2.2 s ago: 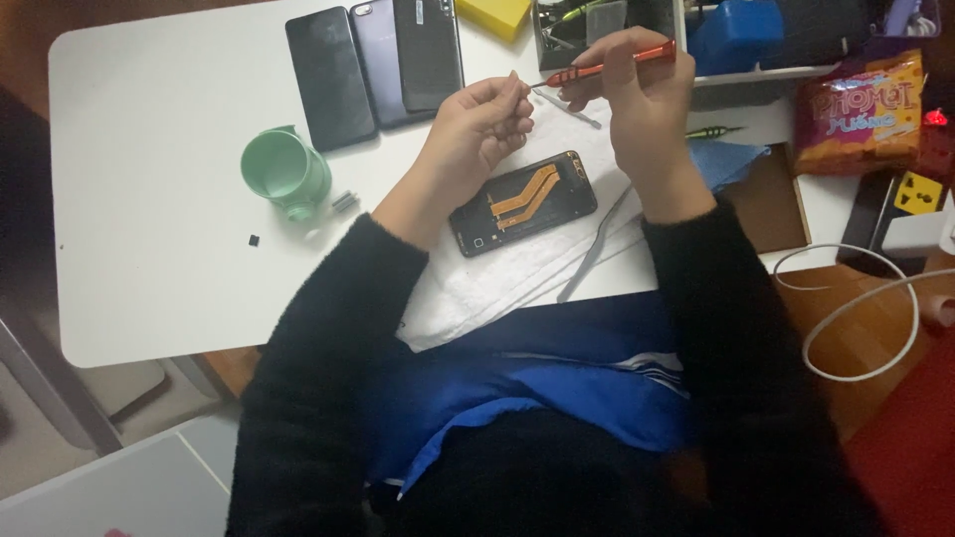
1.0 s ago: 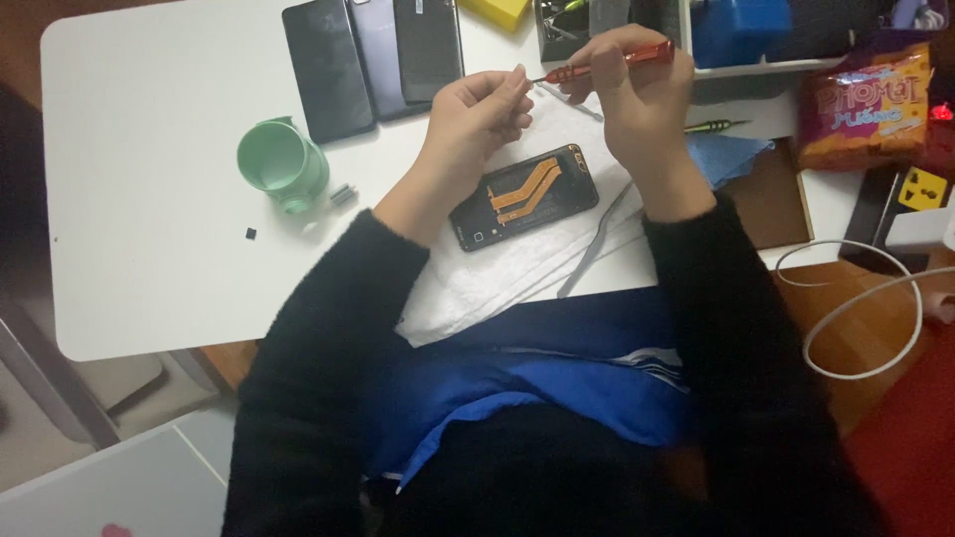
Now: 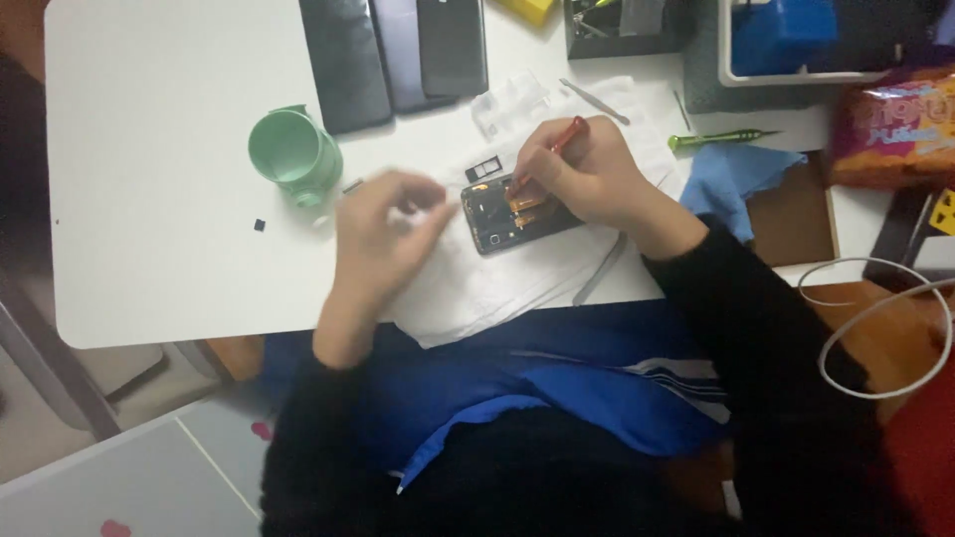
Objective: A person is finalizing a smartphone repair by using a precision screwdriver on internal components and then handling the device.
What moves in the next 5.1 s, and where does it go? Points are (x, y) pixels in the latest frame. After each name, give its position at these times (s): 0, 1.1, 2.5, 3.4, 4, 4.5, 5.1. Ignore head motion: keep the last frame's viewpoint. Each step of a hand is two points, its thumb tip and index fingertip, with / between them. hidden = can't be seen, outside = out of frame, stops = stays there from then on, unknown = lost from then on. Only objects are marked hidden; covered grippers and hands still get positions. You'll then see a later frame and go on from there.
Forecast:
left hand: (458, 206)/(442, 194) (475, 253)/(455, 237) stops
right hand: (517, 149)/(512, 176) (526, 134)/(518, 167) (531, 128)/(519, 150) (517, 147)/(509, 164) (511, 152)/(504, 168) (511, 153)/(502, 167) (518, 150)/(511, 164)

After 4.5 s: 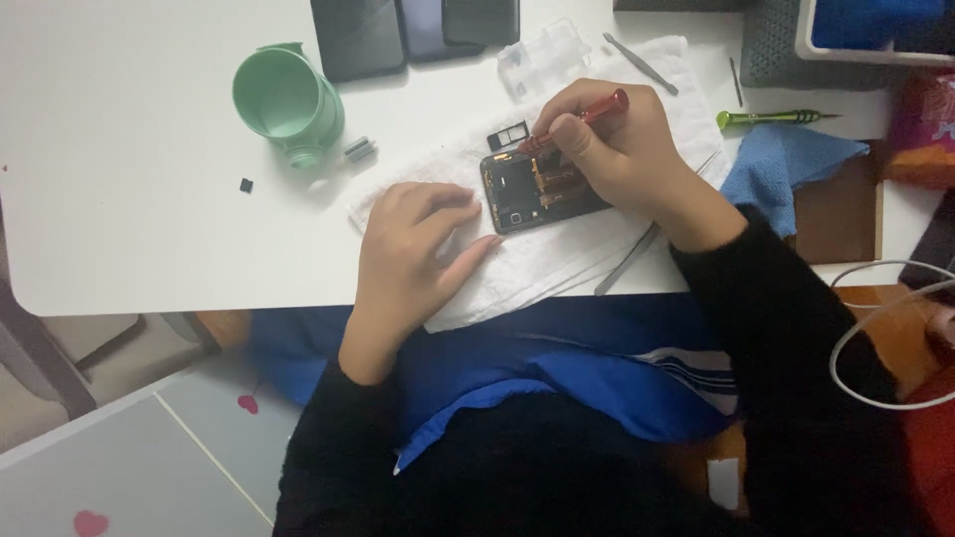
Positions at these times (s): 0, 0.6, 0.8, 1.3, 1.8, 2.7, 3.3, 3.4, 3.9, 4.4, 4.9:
red precision screwdriver: (570, 125) (575, 122) (572, 124) (573, 126) (582, 123) (547, 182) (548, 184) (548, 184) (547, 189) (562, 173) (603, 133)
left hand: (498, 237)/(476, 215) (498, 237)/(474, 215) (497, 237)/(475, 217) (498, 237)/(474, 215) (491, 229)/(479, 208) (488, 234)/(474, 217) (477, 223)/(480, 215) (477, 222)/(480, 215) (479, 224)/(480, 219) (499, 237)/(472, 201) (502, 240)/(481, 220)
right hand: (551, 120)/(533, 135) (559, 117)/(542, 132) (553, 118)/(537, 134) (550, 119)/(537, 136) (569, 112)/(548, 133) (530, 177)/(504, 190) (529, 177)/(500, 190) (525, 181)/(500, 193) (517, 193)/(495, 199) (537, 180)/(520, 190) (582, 125)/(569, 164)

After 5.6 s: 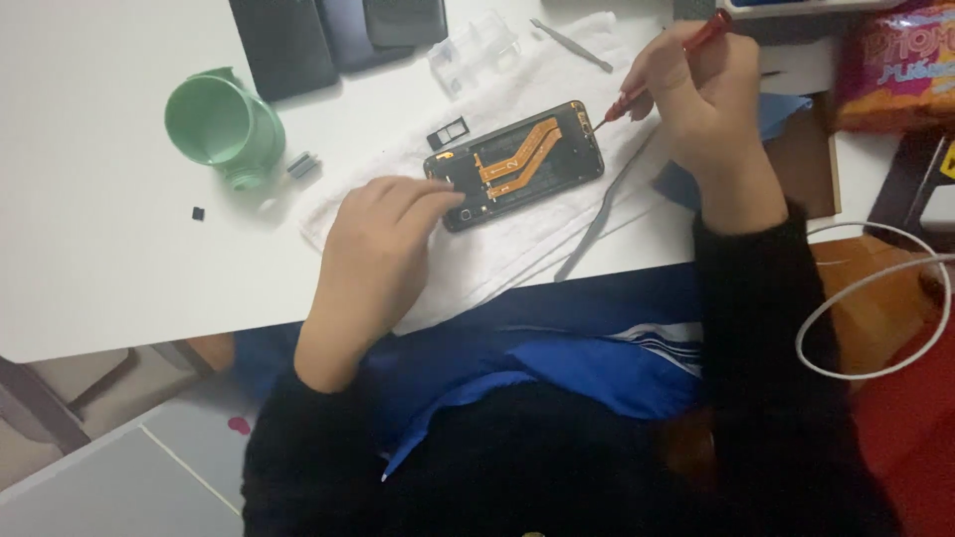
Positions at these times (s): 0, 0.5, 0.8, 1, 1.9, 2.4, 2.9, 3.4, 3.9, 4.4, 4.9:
red precision screwdriver: (661, 70) (649, 77) (643, 76) (640, 77) (621, 84) (602, 79) (621, 102) (610, 105) (608, 106) (607, 97) (599, 97)
smartphone with orange flex cables: (515, 166) (520, 162) (518, 163) (518, 163) (524, 171) (523, 177) stops
left hand: (402, 226)/(454, 201) (564, 208)/(557, 161) (564, 200)/(551, 166) (562, 200)/(551, 167) (594, 145)/(584, 74) (585, 123)/(579, 130) (607, 122)/(604, 138) (611, 120)/(592, 125) (597, 117)/(599, 120) (588, 115)/(590, 129) (596, 123)/(577, 124)
right hand: (661, 40)/(621, 92) (634, 56)/(608, 90) (624, 59)/(604, 95) (621, 58)/(603, 95) (576, 83)/(601, 113) (604, 82)/(594, 20) (597, 110)/(593, 65) (571, 119)/(608, 95) (565, 121)/(608, 99) (576, 107)/(606, 92) (569, 105)/(587, 101)

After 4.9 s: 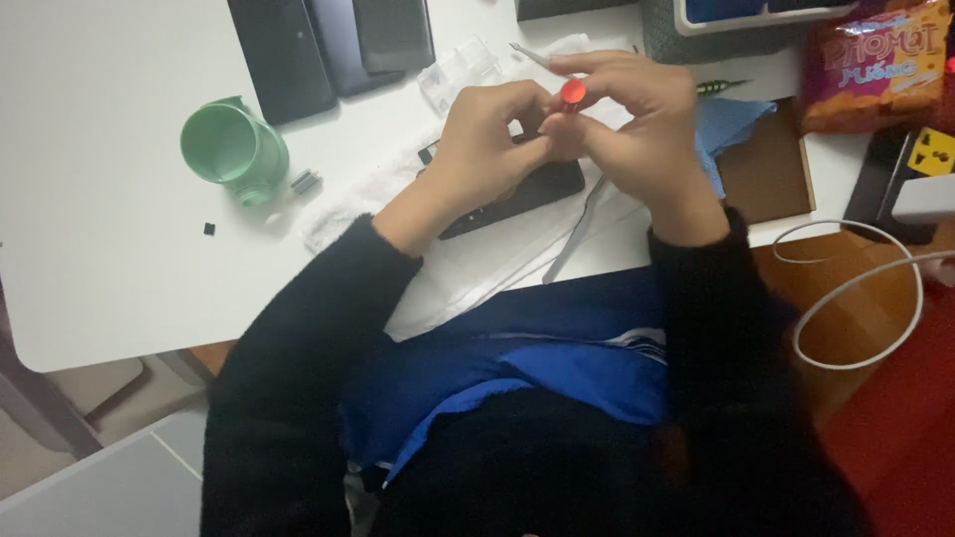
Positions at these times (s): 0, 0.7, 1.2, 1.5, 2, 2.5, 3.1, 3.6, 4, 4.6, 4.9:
red precision screwdriver: (567, 104) (616, 92) (610, 92) (602, 82) (587, 90) (610, 78) (621, 74) (621, 75) (617, 78) (610, 85) (598, 96)
clear plastic screw box: (458, 72) (464, 65) (470, 63) (477, 63) (488, 72) (468, 57) (458, 61) stops
left hand: (569, 129)/(553, 131) (467, 98)/(469, 36) (447, 82)/(481, 36) (464, 70)/(488, 21) (478, 78)/(499, 30) (453, 64)/(462, 25) (543, 109)/(536, 89) (539, 107)/(525, 110) (538, 108)/(527, 115) (534, 111)/(523, 121) (522, 124)/(519, 136)
right hand: (540, 112)/(558, 109) (609, 53)/(610, 81) (605, 68)/(609, 78) (609, 74)/(600, 70) (587, 86)/(582, 88) (626, 65)/(622, 67) (655, 65)/(635, 58) (654, 62)/(634, 62) (644, 65)/(627, 66) (626, 75)/(614, 71) (598, 89)/(591, 90)

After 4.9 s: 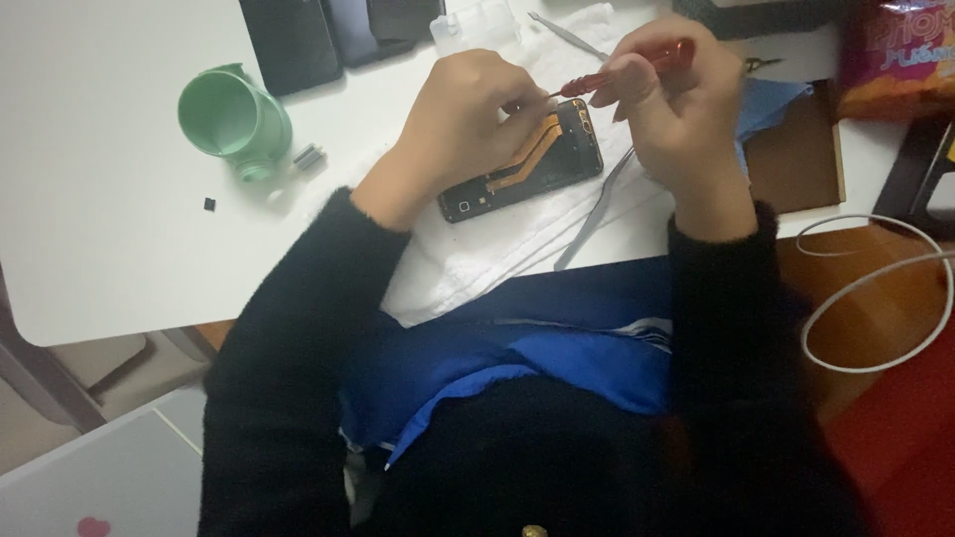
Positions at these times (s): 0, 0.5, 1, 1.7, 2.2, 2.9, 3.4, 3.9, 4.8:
red precision screwdriver: (624, 72) (663, 68) (642, 76) (641, 66) (622, 73) (633, 62) (636, 58) (629, 73) (701, 126)
left hand: (538, 101)/(535, 114) (568, 151)/(552, 89) (573, 164)/(558, 118) (610, 100)/(590, 110) (616, 94)/(607, 101) (607, 99)/(637, 68) (615, 99)/(627, 92) (624, 135)/(608, 97) (555, 197)/(572, 106)
right hand: (626, 63)/(615, 65) (680, 30)/(663, 46) (627, 50)/(634, 67) (597, 82)/(629, 79) (591, 91)/(623, 76) (620, 69)/(606, 32) (622, 63)/(617, 32) (593, 83)/(621, 68) (689, 115)/(690, 105)

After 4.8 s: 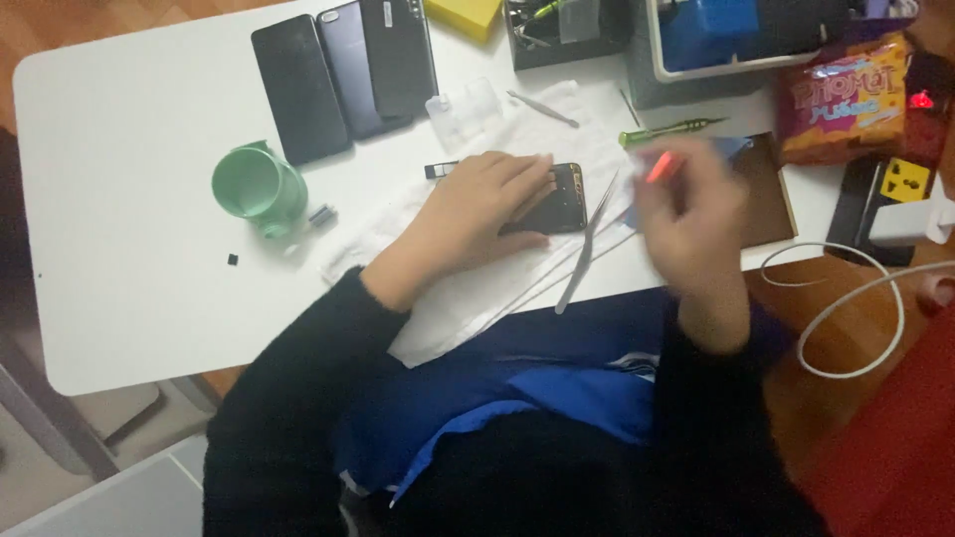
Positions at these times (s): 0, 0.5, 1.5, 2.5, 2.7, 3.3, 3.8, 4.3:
red precision screwdriver: (657, 173) (606, 224) (659, 142) stops
smartphone with orange flex cables: (515, 200) (483, 213) (483, 213) (469, 214) (470, 216) (463, 204) (486, 210) (487, 207)
dark phone back cover with sticker: (398, 51) (399, 41) (437, 77) (465, 211) (465, 213) (461, 200) (484, 208) (485, 205)
long metal tweezers: (586, 246) (610, 184) (630, 146) stops
left hand: (543, 237)/(552, 159) (407, 35)/(363, 31) (420, 112)/(420, 106) (418, 228)/(408, 194) (448, 251)/(425, 210) (428, 220)/(431, 203) (459, 245)/(475, 205) (461, 242)/(467, 211)
right hand: (647, 164)/(649, 156) (600, 232)/(604, 167) (512, 148)/(516, 56) (509, 238)/(468, 182) (497, 249)/(468, 190) (491, 196)/(486, 188) (525, 223)/(500, 191) (539, 201)/(505, 193)

